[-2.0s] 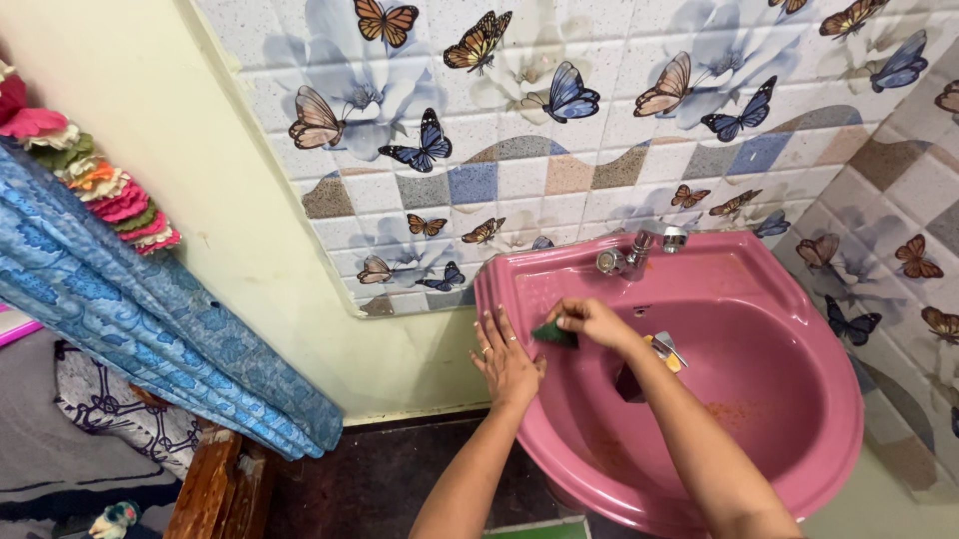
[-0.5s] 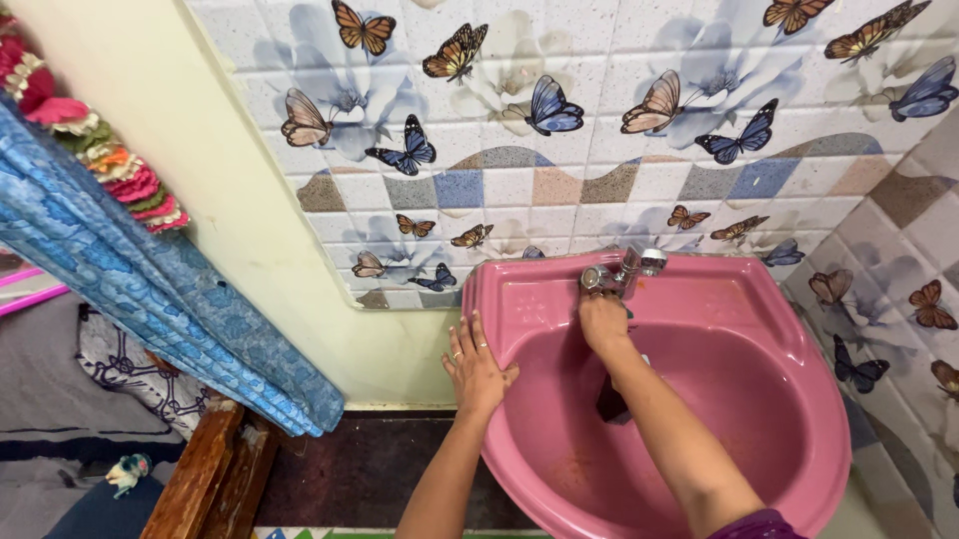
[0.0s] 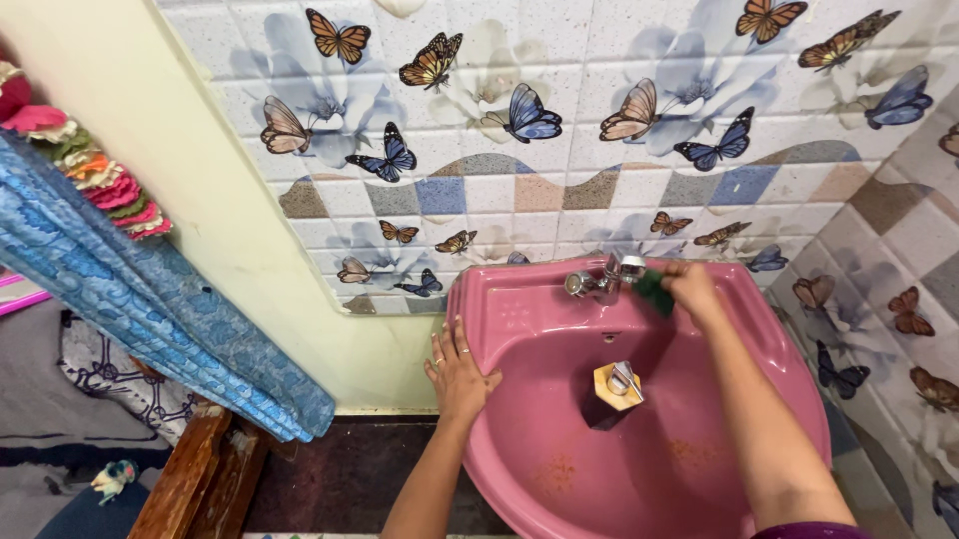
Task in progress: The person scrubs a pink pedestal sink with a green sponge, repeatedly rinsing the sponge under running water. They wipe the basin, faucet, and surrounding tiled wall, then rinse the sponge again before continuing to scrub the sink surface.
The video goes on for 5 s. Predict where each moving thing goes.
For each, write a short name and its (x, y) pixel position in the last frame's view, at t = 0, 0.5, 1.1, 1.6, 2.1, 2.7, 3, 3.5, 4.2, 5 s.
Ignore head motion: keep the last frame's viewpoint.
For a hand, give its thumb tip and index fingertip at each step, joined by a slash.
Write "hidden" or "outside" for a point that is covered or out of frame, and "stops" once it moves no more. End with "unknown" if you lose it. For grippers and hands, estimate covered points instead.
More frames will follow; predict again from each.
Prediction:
green scrub sponge: (653, 292) (596, 258) hidden hidden (638, 328) (630, 309) (661, 295) (700, 300) (701, 310) (692, 325)
left hand: (501, 375)/(454, 319) (501, 376)/(456, 316) (497, 376)/(466, 315) (588, 336)/(582, 301) (585, 342)/(587, 298) (581, 332)/(593, 306) (572, 325)/(590, 309) (572, 333)/(590, 307) (557, 326)/(581, 312) (555, 342)/(581, 312)
right hand: (659, 282)/(647, 271) (606, 249)/(589, 244) (628, 253)/(602, 261) (619, 290)/(612, 270) (660, 320)/(635, 312) (656, 328)/(624, 306) (685, 304)/(664, 287) (713, 311)/(714, 313) (713, 316)/(720, 303) (712, 348)/(712, 341)

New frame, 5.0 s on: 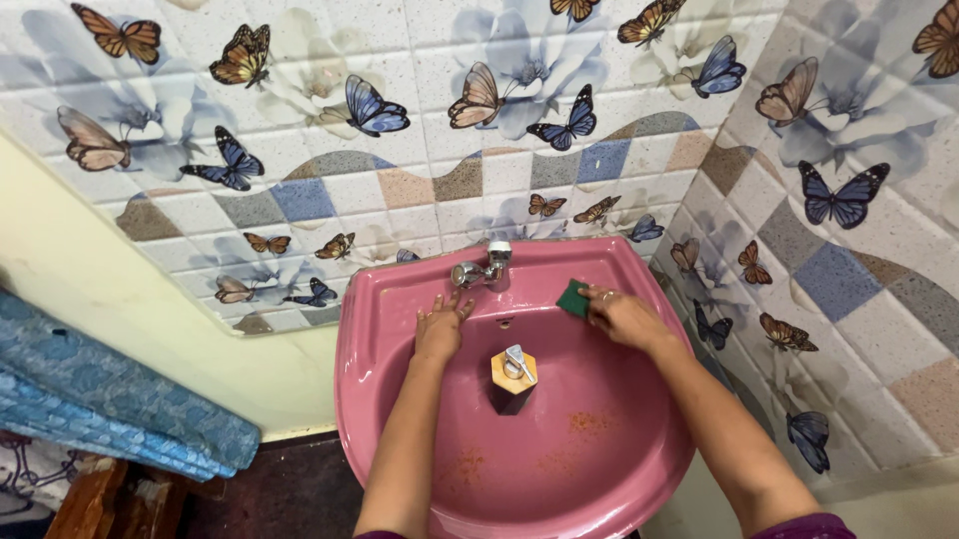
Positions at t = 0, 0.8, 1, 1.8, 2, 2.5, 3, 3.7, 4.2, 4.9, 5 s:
green scrub sponge: (574, 299) (605, 290) (604, 291) (570, 324) (575, 322) (608, 303) (621, 413) (443, 466) (458, 435) (431, 452) (419, 449)
black soap dispenser with yellow top: (512, 379) (517, 374) (520, 376) (401, 282) (398, 275) (395, 283) stops
left hand: (450, 333)/(473, 300) (541, 395)/(499, 339) (536, 390)/(498, 336) (424, 275)/(357, 241) (418, 266)/(353, 233) (407, 373)/(372, 327) (403, 418)/(375, 377) (404, 423)/(380, 378) (400, 418)/(378, 376) (392, 388)/(374, 355) (392, 384)/(382, 355)
right hand: (592, 319)/(593, 312) (596, 309)/(604, 285) (597, 316)/(601, 290) (608, 366)/(574, 325) (607, 363)/(581, 321) (633, 334)/(613, 305) (595, 439)/(621, 421) (424, 482)/(461, 485) (476, 421)/(464, 418) (447, 465)/(443, 459) (434, 464)/(426, 458)

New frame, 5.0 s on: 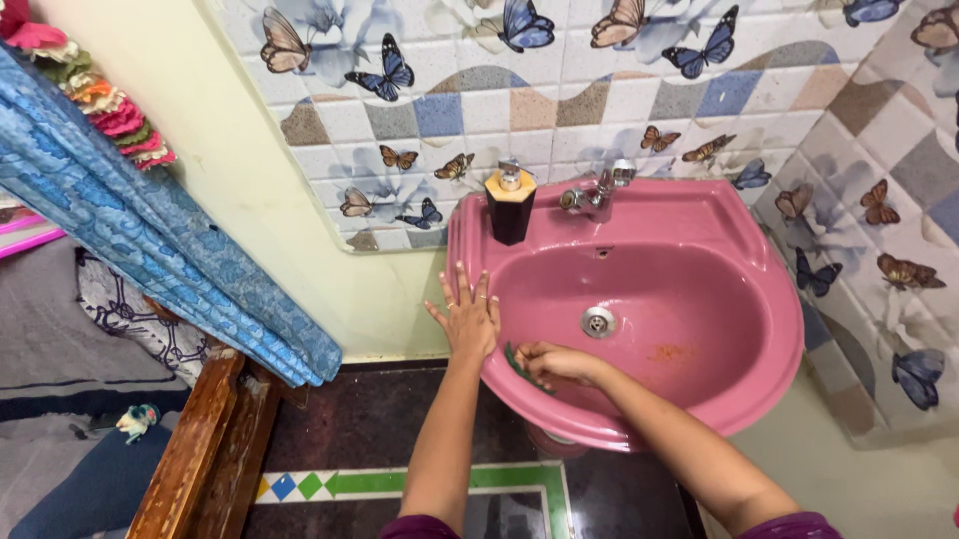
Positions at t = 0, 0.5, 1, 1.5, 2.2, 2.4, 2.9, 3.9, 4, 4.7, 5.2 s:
green scrub sponge: (515, 361) (510, 275) (600, 256) (674, 291) (658, 351) (620, 379) (541, 379) (541, 385) (531, 379) (536, 367) (559, 372)
right hand: (529, 375)/(522, 369) (509, 302)/(509, 276) (597, 269)/(601, 255) (680, 289)/(678, 287) (663, 361)/(664, 352) (621, 384)/(623, 388) (541, 370)/(529, 369) (548, 396)/(531, 385) (538, 389)/(524, 376) (538, 371)/(521, 352) (554, 375)/(548, 357)

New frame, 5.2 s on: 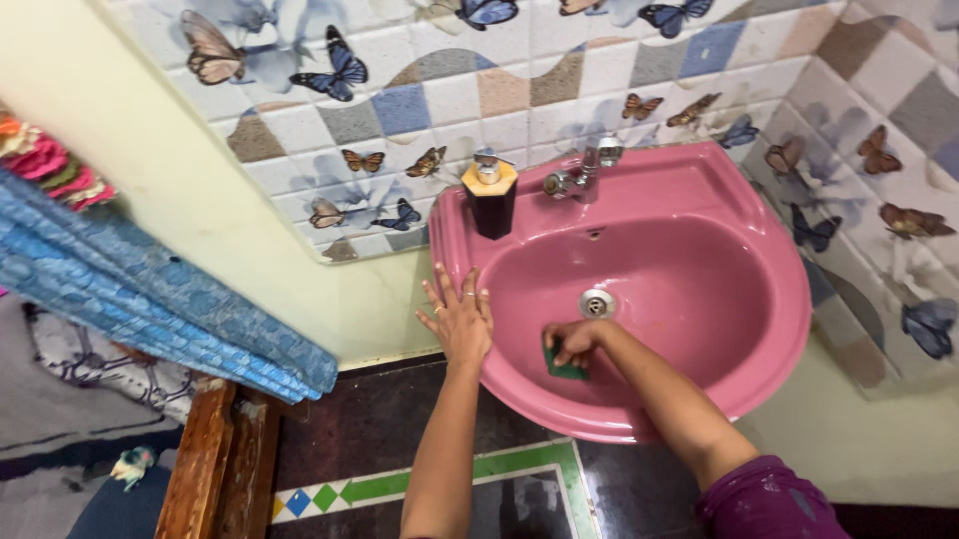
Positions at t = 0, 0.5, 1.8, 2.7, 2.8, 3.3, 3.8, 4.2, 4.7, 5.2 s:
green scrub sponge: (563, 361) (622, 338) (588, 322) (521, 328) (541, 352) (622, 324) (609, 275) (614, 264) (577, 244) (574, 228)
left hand: (484, 292)/(474, 270) (480, 294)/(471, 270) (477, 296)/(470, 269) (479, 296)/(472, 270) (480, 298)/(472, 270) (481, 300)/(472, 276) (547, 241)/(555, 210) (552, 201)/(561, 175) (563, 182)/(546, 181) (564, 184)/(549, 176)
right hand: (558, 365)/(550, 347) (630, 341)/(621, 338) (593, 315)/(582, 301) (519, 337)/(515, 325) (542, 358)/(531, 347) (621, 326)/(614, 312) (618, 260)/(608, 261) (604, 235)/(594, 247) (564, 232)/(553, 229) (565, 241)/(560, 231)

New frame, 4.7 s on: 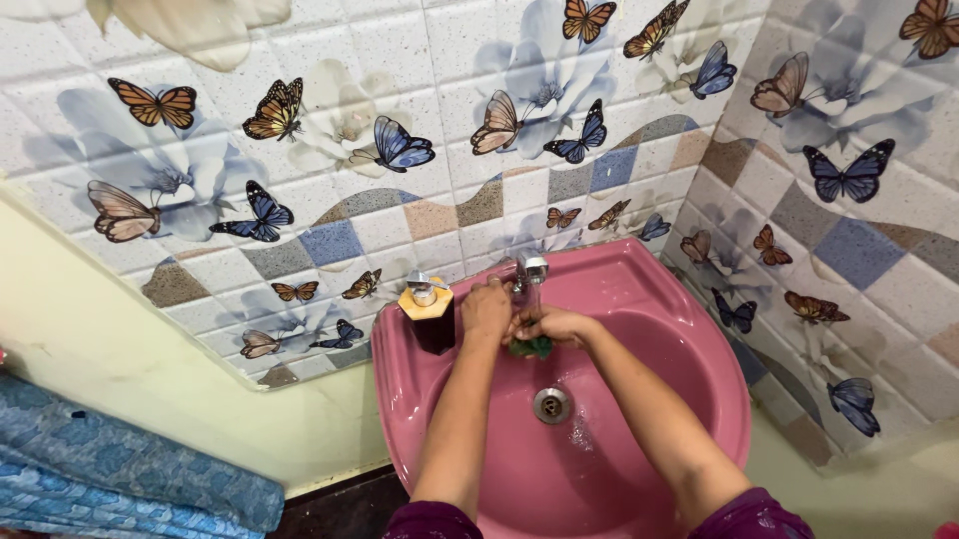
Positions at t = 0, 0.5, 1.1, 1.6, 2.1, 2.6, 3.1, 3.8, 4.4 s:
green scrub sponge: (530, 344) (526, 327) (518, 338) (521, 320) (526, 326) stops
right hand: (516, 334)/(505, 331) (518, 342)/(513, 331) (522, 334)/(516, 326) (518, 333)/(511, 321) (512, 324)/(510, 323) (512, 314)/(511, 328) (518, 305)/(527, 319) (515, 310)/(521, 322) (509, 307)/(518, 314)

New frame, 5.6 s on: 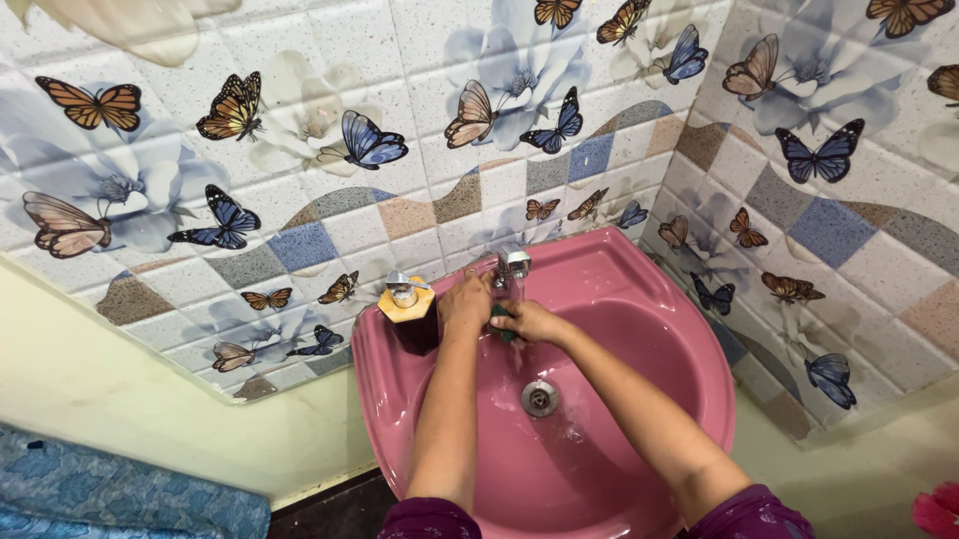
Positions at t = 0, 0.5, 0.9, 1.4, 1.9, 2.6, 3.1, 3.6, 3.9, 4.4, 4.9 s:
green scrub sponge: (503, 320) (527, 315) (520, 320) (554, 306) (544, 272) (540, 334) (515, 338) (500, 321) (508, 326) (522, 333) (498, 317)
left hand: (489, 273)/(471, 279) (495, 287)/(481, 270) (493, 290)/(480, 272) (486, 306)/(494, 289) (489, 308)/(498, 296) (497, 298)/(491, 272) (486, 272)/(476, 277) (486, 273)/(474, 280) (485, 283)/(457, 285) (505, 278)/(504, 268) (483, 272)/(468, 296)
right hand: (494, 321)/(496, 320) (511, 303)/(515, 315) (512, 320)/(509, 311) (550, 311)/(544, 298) (552, 296)/(536, 281) (548, 328)/(539, 322) (506, 312)/(498, 316) (488, 310)/(501, 317) (519, 292)/(519, 296) (505, 313)/(498, 317) (481, 297)/(486, 302)

